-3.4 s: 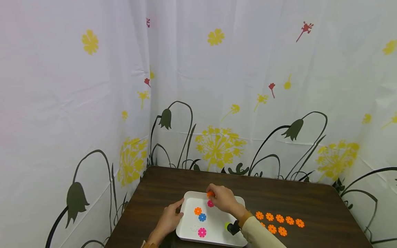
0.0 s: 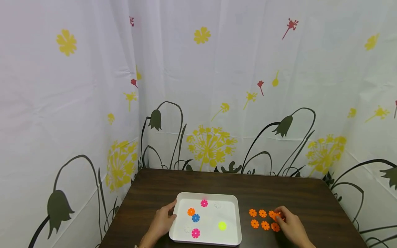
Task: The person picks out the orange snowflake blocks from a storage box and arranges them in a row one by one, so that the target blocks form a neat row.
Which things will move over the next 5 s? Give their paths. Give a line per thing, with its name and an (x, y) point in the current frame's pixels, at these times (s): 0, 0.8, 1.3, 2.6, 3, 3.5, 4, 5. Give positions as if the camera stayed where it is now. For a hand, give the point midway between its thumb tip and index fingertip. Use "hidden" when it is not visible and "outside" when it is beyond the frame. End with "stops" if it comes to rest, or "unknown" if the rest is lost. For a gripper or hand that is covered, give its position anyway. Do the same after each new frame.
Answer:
orange snowflake block: (277, 216) (285, 224) (285, 227) hidden hidden (285, 229) stops
right hand: (265, 212) (273, 221) (274, 225) (240, 198) (231, 196) (223, 194) (214, 192) (202, 196)

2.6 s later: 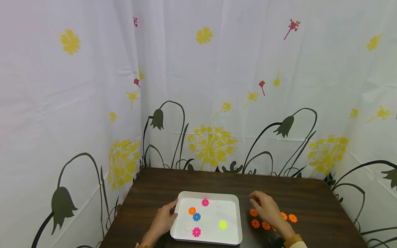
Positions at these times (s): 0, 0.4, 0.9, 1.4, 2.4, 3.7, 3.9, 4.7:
right hand: (241, 197) (232, 195) (223, 193) (215, 192) (203, 195) (189, 200) (185, 203) (182, 212)

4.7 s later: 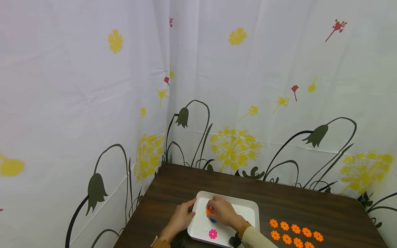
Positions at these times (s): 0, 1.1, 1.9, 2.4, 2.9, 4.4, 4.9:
orange snowflake block: (209, 211) (208, 210) (214, 205) (222, 201) (230, 198) (267, 204) (281, 210)
right hand: (200, 211) (198, 210) (204, 205) (213, 200) (219, 199) (255, 200) (268, 205)

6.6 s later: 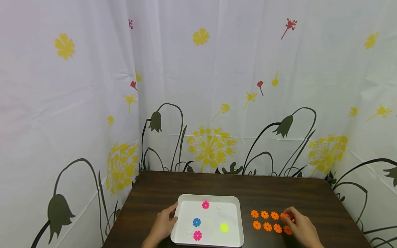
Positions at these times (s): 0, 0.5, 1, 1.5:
orange snowflake block: (286, 218) (296, 225) (298, 228) (299, 229)
right hand: (273, 213) (283, 221) (286, 226) (287, 227)

